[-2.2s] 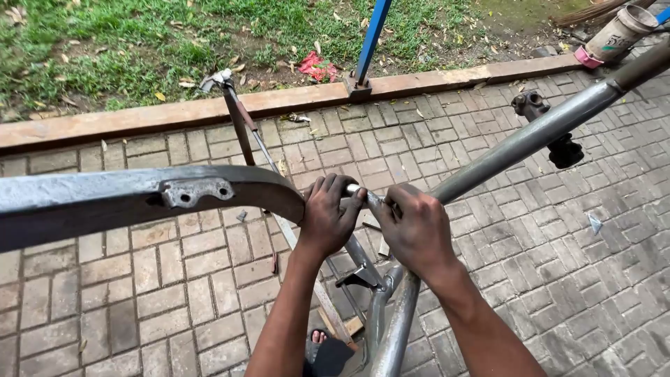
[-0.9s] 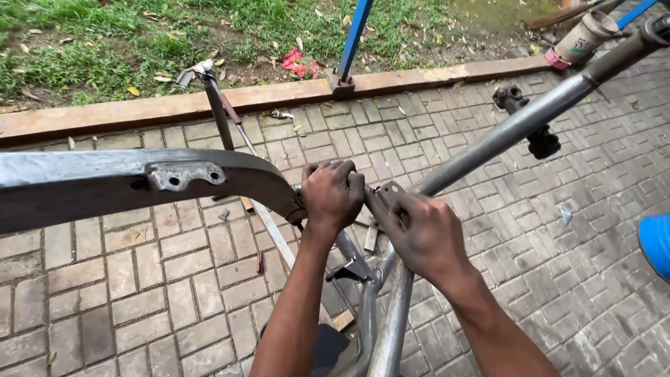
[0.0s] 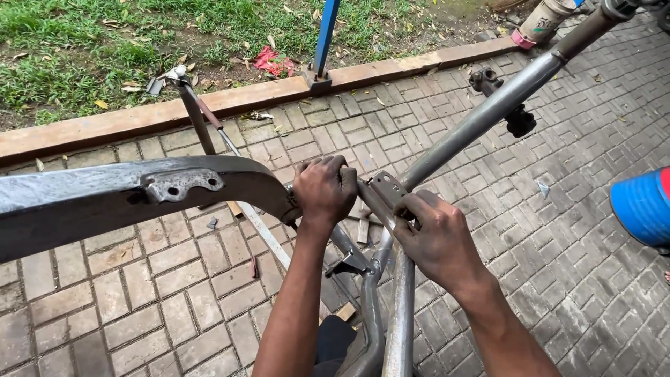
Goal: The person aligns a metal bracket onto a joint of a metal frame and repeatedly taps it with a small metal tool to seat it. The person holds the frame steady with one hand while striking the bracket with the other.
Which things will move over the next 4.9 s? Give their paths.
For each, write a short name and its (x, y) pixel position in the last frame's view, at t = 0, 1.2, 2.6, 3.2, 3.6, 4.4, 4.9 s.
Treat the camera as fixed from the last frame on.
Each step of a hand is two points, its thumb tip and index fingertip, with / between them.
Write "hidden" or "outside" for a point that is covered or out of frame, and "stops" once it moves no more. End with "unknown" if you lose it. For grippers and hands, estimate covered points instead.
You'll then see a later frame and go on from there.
left hand: (343, 172)/(343, 175) (348, 166)/(349, 172) (382, 198)/(374, 209) (384, 198)/(379, 209) (382, 200)/(378, 208) (381, 205)/(379, 209) (385, 213)/(383, 214)
right hand: (395, 217)/(396, 217) (413, 203)/(406, 195) (404, 169)/(387, 165) (409, 171)/(394, 166) stops

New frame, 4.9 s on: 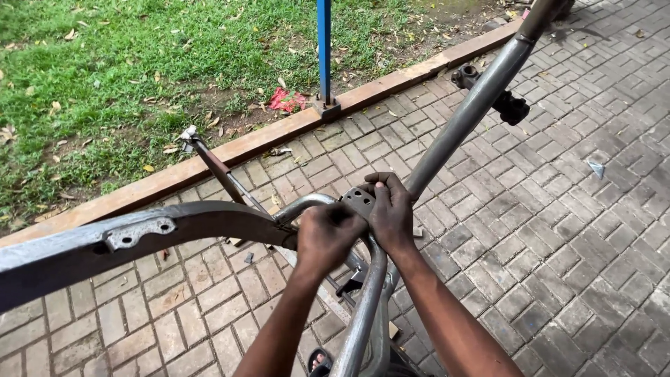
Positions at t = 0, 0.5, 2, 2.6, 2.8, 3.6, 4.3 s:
left hand: (360, 225)/(361, 226) (357, 219)/(358, 221) (365, 223)/(357, 231) (346, 215)/(344, 224) (361, 230)/(359, 230) (350, 220)/(347, 218) (335, 207)/(334, 203)
right hand: (382, 184)/(367, 180) (383, 188)/(370, 184) (389, 208)/(375, 202) (379, 206)/(370, 196) (381, 204)/(371, 193) (376, 210)/(365, 197) (378, 216)/(368, 203)

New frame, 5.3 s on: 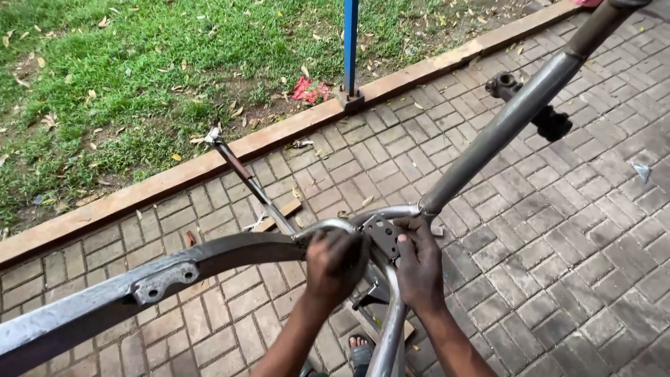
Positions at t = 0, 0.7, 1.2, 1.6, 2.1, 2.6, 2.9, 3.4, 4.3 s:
left hand: (370, 241)/(367, 237) (366, 235)/(361, 230) (375, 249)/(373, 244) (367, 237)/(365, 239) (359, 228)/(354, 225) (358, 224)/(355, 231) (363, 230)/(358, 231) (358, 226)/(355, 229) (377, 248)/(382, 259)

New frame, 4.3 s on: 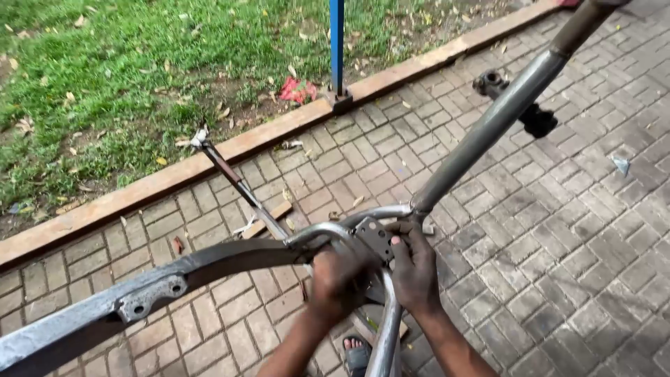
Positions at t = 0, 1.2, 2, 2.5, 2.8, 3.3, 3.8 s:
small brown sandpaper strip: hidden (385, 265) (346, 231) (343, 233) (347, 226) (351, 246) (371, 252)
left hand: (372, 255)/(377, 266) (390, 281)/(392, 268) (345, 247)/(343, 242) (341, 240)/(340, 237) (344, 232)/(343, 235) (355, 256)/(354, 258) (365, 259)/(366, 253)
right hand: (397, 239)/(386, 229) (411, 253)/(397, 232) (416, 286)/(404, 281) (402, 284)/(394, 270) stops

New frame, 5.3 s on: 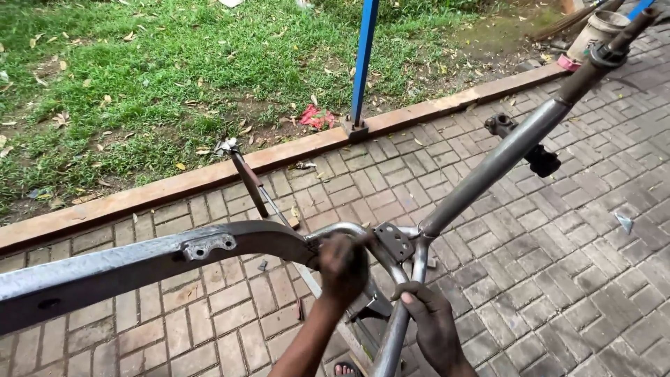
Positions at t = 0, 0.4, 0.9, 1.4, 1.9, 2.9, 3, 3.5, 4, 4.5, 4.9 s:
small brown sandpaper strip: (366, 239) (355, 223) (375, 247) (389, 263) (364, 244) (355, 226) (340, 217) (399, 264) (400, 285) (398, 287) (399, 298)
left hand: (362, 242)/(370, 237) (350, 230)/(350, 236) (373, 250)/(377, 257) (378, 271)/(387, 268) (356, 252)/(361, 255) (352, 236)/(351, 233) (340, 226)/(335, 223) (393, 266)/(395, 258) (396, 289)/(402, 281) (391, 295)/(397, 291) (389, 307)/(390, 299)
right hand: (406, 295)/(394, 302) (406, 294)/(393, 299) (407, 295)/(395, 302) (407, 298)/(397, 305) (408, 299)/(396, 304) (407, 301)/(392, 303) (407, 301)/(393, 303) (426, 301)/(416, 276) (421, 298)/(412, 278) (441, 300)/(428, 286) (431, 299)/(416, 284)

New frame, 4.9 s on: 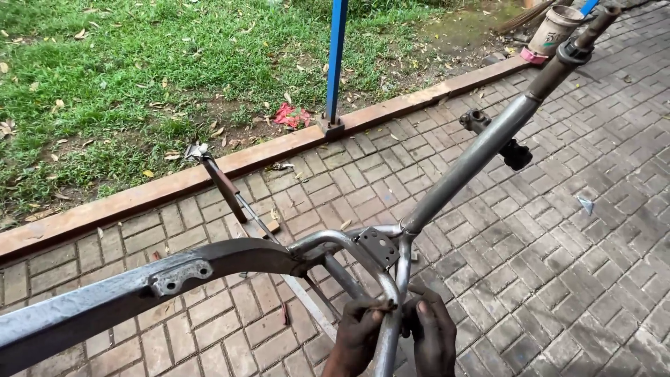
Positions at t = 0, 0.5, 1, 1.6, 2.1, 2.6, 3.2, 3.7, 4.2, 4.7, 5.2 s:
small brown sandpaper strip: (390, 305) (391, 304) (378, 270) (393, 289) (385, 286) (388, 288) (395, 296) (392, 339) (388, 348) outside outside
left hand: (382, 315)/(382, 307) (381, 314)/(384, 307) (372, 274)/(376, 266) (394, 306)/(388, 289) (380, 304)/(386, 287) (386, 288)/(400, 307) (385, 296)/(395, 317) (379, 328)/(376, 344) (379, 362)/(391, 357) outside outside
right hand: (423, 304)/(407, 289) (416, 305)/(401, 291) (420, 308)/(404, 292) (415, 305)/(400, 291) (391, 288)/(385, 284) (393, 285)/(392, 291) (410, 303)/(415, 312) (410, 344)/(414, 354) (401, 354)/(403, 365) unknown

